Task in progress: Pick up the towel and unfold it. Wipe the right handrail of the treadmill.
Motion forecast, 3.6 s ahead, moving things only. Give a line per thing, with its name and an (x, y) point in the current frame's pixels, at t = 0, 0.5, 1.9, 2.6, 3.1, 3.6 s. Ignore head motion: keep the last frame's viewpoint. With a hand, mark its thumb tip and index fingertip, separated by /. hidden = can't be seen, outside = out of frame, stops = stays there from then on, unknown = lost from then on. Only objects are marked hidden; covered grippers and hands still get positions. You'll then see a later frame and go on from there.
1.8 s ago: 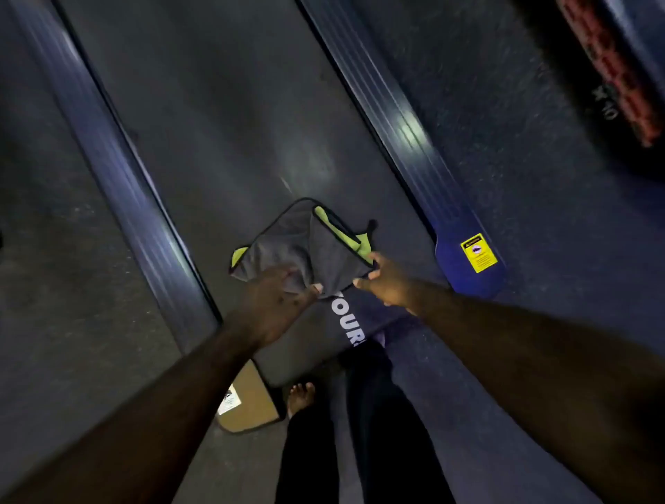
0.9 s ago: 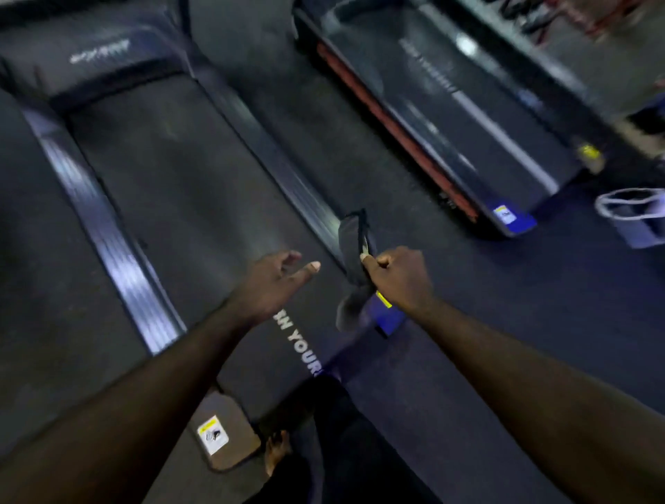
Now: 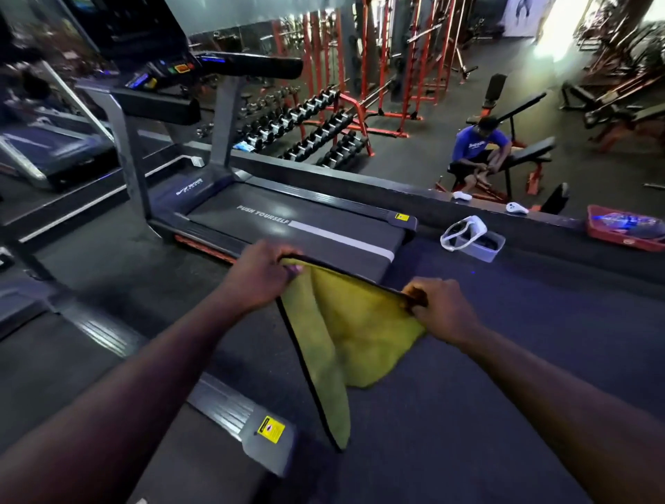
yellow-green and grey towel: (343, 330) (364, 222) (311, 107) (264, 20) (252, 19) (230, 31)
left hand: (297, 272)/(302, 272) (329, 163)/(317, 173) (291, 98)/(288, 90) (250, 23)/(241, 10) (248, 10)/(237, 19) (219, 33)/(213, 24)
right hand: (419, 311)/(402, 302) (366, 196)/(348, 192) (306, 96)/(304, 90) (266, 13)/(263, 6) (256, 13)/(253, 19) (241, 32)/(230, 22)

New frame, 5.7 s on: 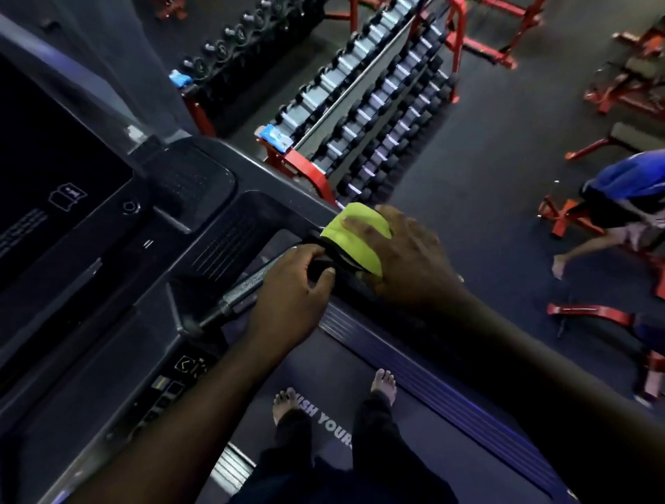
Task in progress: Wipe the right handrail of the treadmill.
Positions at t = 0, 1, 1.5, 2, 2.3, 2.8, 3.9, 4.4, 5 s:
yellow-green and grey towel: (359, 241) hidden hidden (436, 262) (498, 306) (514, 312) (535, 327) (576, 340) (634, 379)
left hand: (333, 271)/(321, 250) (324, 269)/(314, 233) unknown

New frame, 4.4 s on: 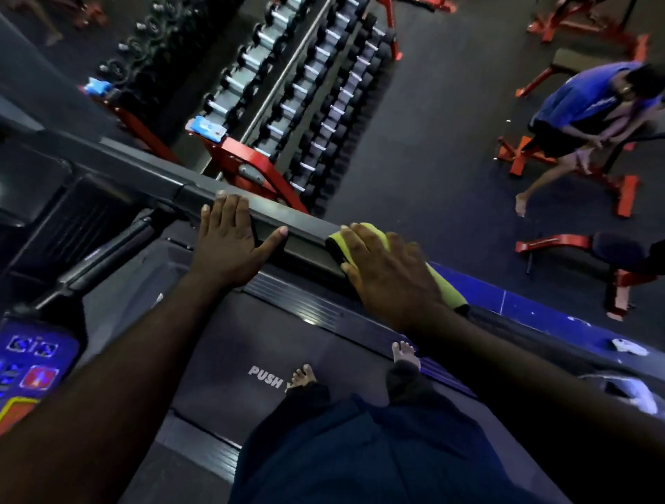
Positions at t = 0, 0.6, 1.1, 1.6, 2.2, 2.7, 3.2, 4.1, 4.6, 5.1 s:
yellow-green and grey towel: (393, 255) (447, 279) (448, 277) (423, 281) (380, 260) (371, 254) (341, 241) (257, 201) (243, 202) (249, 209)
left hand: (282, 230)/(237, 201) (306, 226)/(251, 223) (297, 224)/(254, 222) (293, 223)/(242, 219) (286, 224)/(242, 219) (273, 231)/(240, 223) (273, 230)/(241, 219) (252, 229)/(217, 212) (241, 240)/(212, 222) (253, 297)/(249, 294)
right hand: (358, 271)/(359, 232) (438, 303)/(424, 261) (428, 305)/(409, 271) (393, 264)/(380, 252) (364, 254)/(360, 255) (353, 250)/(348, 249) (316, 232)/(312, 232) (232, 191)/(233, 197) (218, 197)/(211, 182) (263, 277)/(264, 268)

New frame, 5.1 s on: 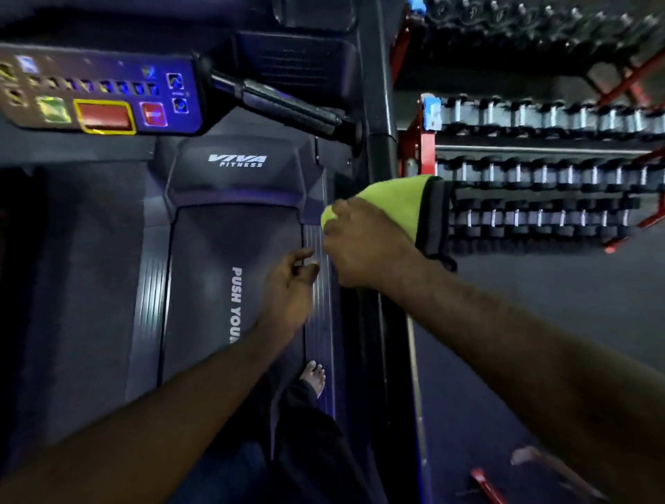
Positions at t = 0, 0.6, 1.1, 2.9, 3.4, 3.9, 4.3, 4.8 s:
yellow-green and grey towel: (405, 213) (397, 259) (392, 254) hidden (361, 463) (370, 483) (430, 457) (418, 339)
left hand: (317, 262)/(317, 255) (274, 270)/(291, 300) (284, 264)/(302, 277) (389, 429)/(426, 376) (398, 470)/(418, 399) (400, 460)/(418, 392) (402, 453)/(417, 382) (420, 286)/(409, 228)
right hand: (342, 262)/(351, 258) (337, 301)/(359, 297) (330, 283)/(349, 274) unknown

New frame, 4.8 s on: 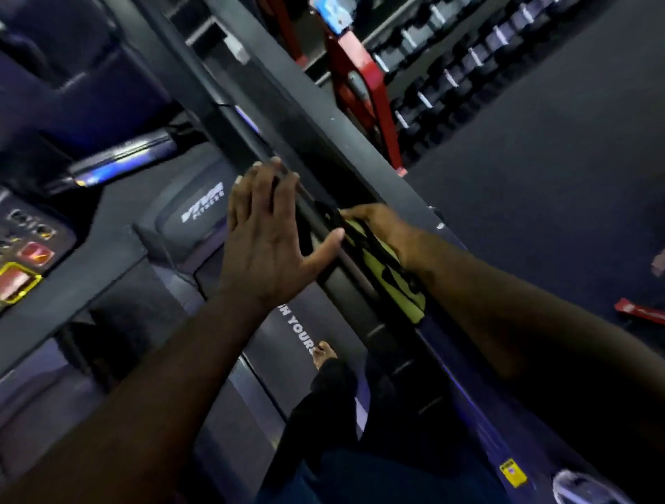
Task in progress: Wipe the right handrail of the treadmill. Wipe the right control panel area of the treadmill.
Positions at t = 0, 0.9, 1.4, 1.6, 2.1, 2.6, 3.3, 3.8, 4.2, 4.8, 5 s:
yellow-green and grey towel: (387, 270) (243, 155) (115, 144) (24, 147) (123, 152) (128, 157) (97, 179) (103, 187) (92, 176) (105, 170) (144, 151)
left hand: (335, 229)/(289, 181) (223, 221)/(215, 189) (57, 234)/(54, 212) outside outside (12, 214)/outside (21, 219)/outside (17, 219)/outside (22, 217)/outside (63, 205)/(51, 157) (67, 202)/(60, 169)
right hand: (348, 224)/(344, 248) (238, 181)/(219, 129) (113, 156)/(75, 105) (9, 149)/outside (26, 152)/(77, 159) (37, 158)/(76, 163) (115, 186)/(35, 140) (66, 207)/(65, 174) (86, 213)/(80, 168) (109, 176)/(91, 141) (151, 148)/(134, 122)

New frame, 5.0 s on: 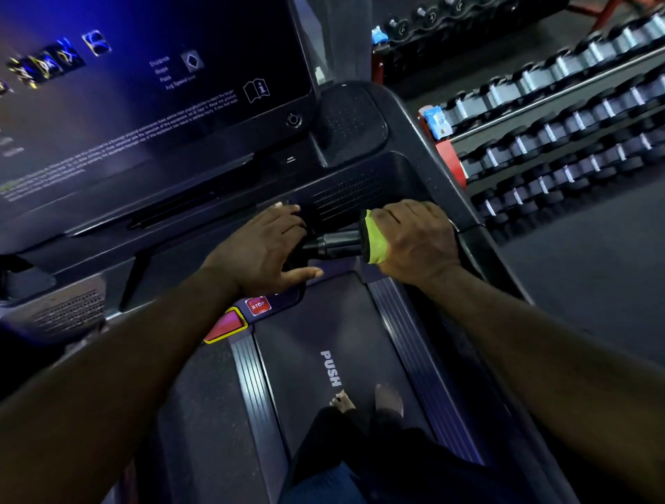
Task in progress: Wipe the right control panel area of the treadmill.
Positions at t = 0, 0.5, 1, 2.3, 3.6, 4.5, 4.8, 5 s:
yellow-green and grey towel: (379, 237) (374, 240) (371, 241) (374, 240) (346, 272) (336, 297) (336, 130) (343, 160)
left hand: (318, 269)/(298, 231) (315, 262)/(302, 231) (315, 263)/(301, 232) (321, 266)/(309, 212) (294, 215)/(306, 192) (290, 215)/(282, 200) (242, 210)/(253, 217) (244, 208)/(251, 208)
right hand: (388, 237)/(383, 212) (379, 254)/(378, 228) (377, 256)/(377, 230) (371, 249)/(375, 214) (351, 251)/(370, 255) (344, 276)/(351, 266) (341, 160)/(328, 99) (333, 203)/(311, 204)

